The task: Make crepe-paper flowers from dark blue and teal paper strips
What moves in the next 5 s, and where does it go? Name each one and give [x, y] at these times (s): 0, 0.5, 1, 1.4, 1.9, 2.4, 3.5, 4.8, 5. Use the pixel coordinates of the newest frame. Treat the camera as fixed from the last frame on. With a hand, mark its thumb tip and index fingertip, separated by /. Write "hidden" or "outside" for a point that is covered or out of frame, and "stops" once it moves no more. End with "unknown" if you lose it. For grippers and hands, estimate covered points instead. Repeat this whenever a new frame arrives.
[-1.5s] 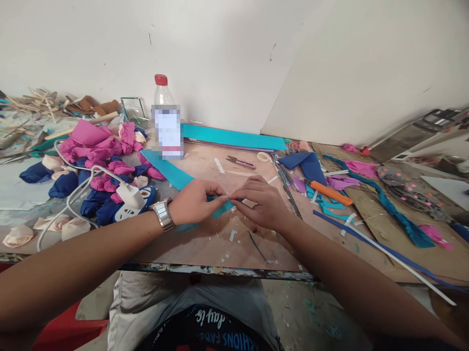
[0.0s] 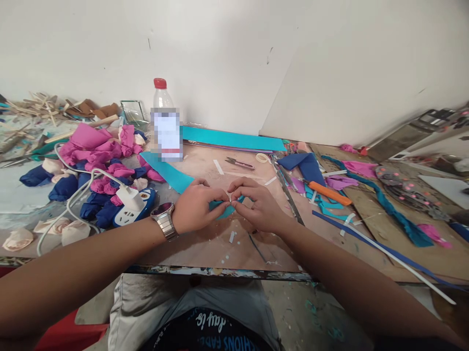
teal crepe-paper strip: [217, 205] [226, 209] [225, 205] [227, 207] [225, 210] stops
left hand: [228, 203]/[229, 205] [226, 200]/[230, 203] [217, 197]/[223, 202] [222, 201]/[222, 207] [219, 203]/[223, 209] [215, 204]/[222, 208] [227, 200]/[227, 205] stops

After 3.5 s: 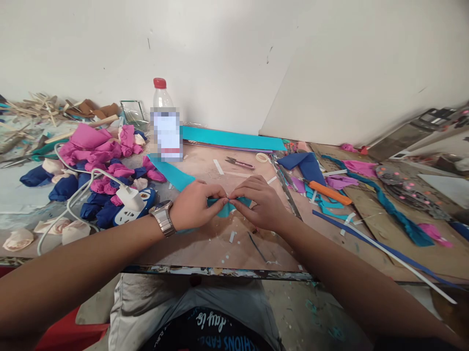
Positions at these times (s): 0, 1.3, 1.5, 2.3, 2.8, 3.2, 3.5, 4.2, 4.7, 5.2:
left hand: [227, 200]/[227, 205] [229, 202]/[226, 205] [227, 201]/[226, 204] [223, 201]/[223, 207] [219, 201]/[220, 207] [215, 198]/[220, 201] [223, 204]/[221, 211] [226, 202]/[222, 211] stops

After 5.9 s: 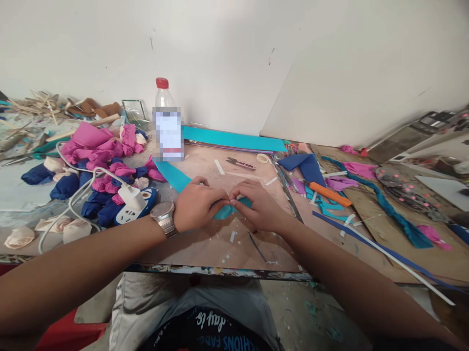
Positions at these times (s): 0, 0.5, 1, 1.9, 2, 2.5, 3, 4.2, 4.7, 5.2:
left hand: [229, 201]/[226, 204] [228, 201]/[229, 203] [224, 203]/[225, 209] [217, 203]/[224, 210] [216, 203]/[222, 209] [227, 199]/[222, 208] [227, 201]/[225, 208] stops

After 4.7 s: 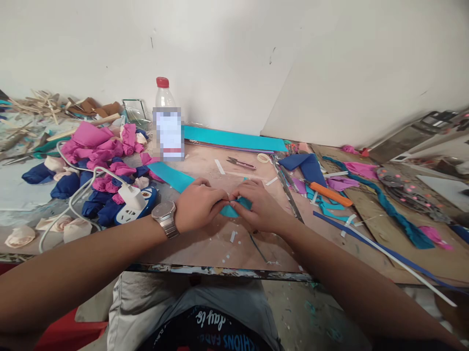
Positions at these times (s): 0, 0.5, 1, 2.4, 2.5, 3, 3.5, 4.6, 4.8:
teal crepe-paper strip: [229, 212] [230, 212] [230, 214] [228, 202] [228, 202] [228, 198] [228, 198] [231, 208] [230, 210]
left hand: [229, 202]/[226, 204] [228, 205]/[227, 207] [227, 209]/[224, 212] [214, 192]/[218, 193] [214, 191]/[218, 193] [215, 187]/[218, 186] [216, 189]/[222, 184] [227, 203]/[228, 207] [227, 204]/[227, 209]
right hand: [232, 203]/[233, 205] [233, 203]/[233, 204] [233, 204]/[234, 206] [243, 196]/[244, 198] [243, 196]/[244, 198] [246, 193]/[246, 195] [245, 192]/[246, 195] [238, 199]/[240, 201] [235, 203]/[236, 204]

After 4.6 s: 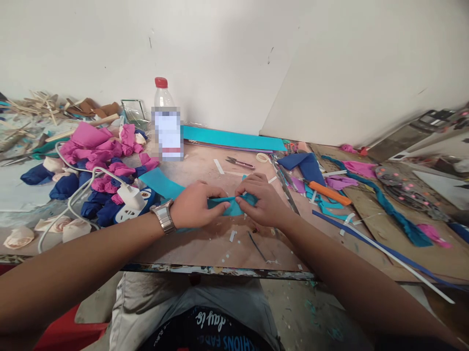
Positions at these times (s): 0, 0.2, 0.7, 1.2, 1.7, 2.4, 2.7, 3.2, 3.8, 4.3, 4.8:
left hand: [226, 203]/[227, 206] [226, 203]/[226, 209] [227, 205]/[222, 213] [218, 205]/[223, 213] [228, 202]/[220, 212] [228, 204]/[230, 205] [226, 202]/[226, 207] [221, 197]/[218, 206] [220, 205]/[218, 213] [227, 200]/[218, 209] [228, 201]/[223, 208]
right hand: [237, 198]/[239, 200] [234, 202]/[235, 204] [232, 203]/[232, 204] [231, 203]/[230, 204] [233, 202]/[234, 207] [233, 200]/[231, 203] [234, 200]/[233, 201] [241, 197]/[242, 200] [234, 202]/[232, 204] stops

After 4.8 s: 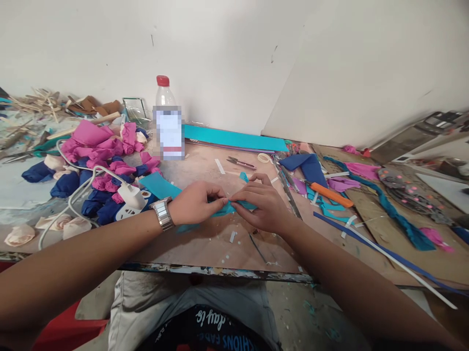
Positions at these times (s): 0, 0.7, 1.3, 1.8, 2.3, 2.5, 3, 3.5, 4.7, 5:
teal crepe-paper strip: [226, 209] [228, 207] [228, 206] [228, 207] [230, 211] [229, 211] [228, 207] [228, 198] [228, 204] [228, 207]
left hand: [229, 202]/[224, 208] [227, 200]/[227, 202] [228, 199]/[226, 201] [230, 199]/[225, 202] [231, 203]/[227, 204] [230, 203]/[226, 204] [225, 200]/[223, 203] [217, 193]/[217, 194] [226, 199]/[227, 201] [225, 200]/[228, 203]
right hand: [234, 201]/[231, 204] [232, 199]/[231, 199] [232, 199]/[231, 199] [231, 199]/[231, 199] [232, 201]/[233, 205] [232, 202]/[232, 205] [232, 199]/[234, 202] [236, 192]/[237, 194] [231, 199]/[231, 200] [230, 201]/[232, 201]

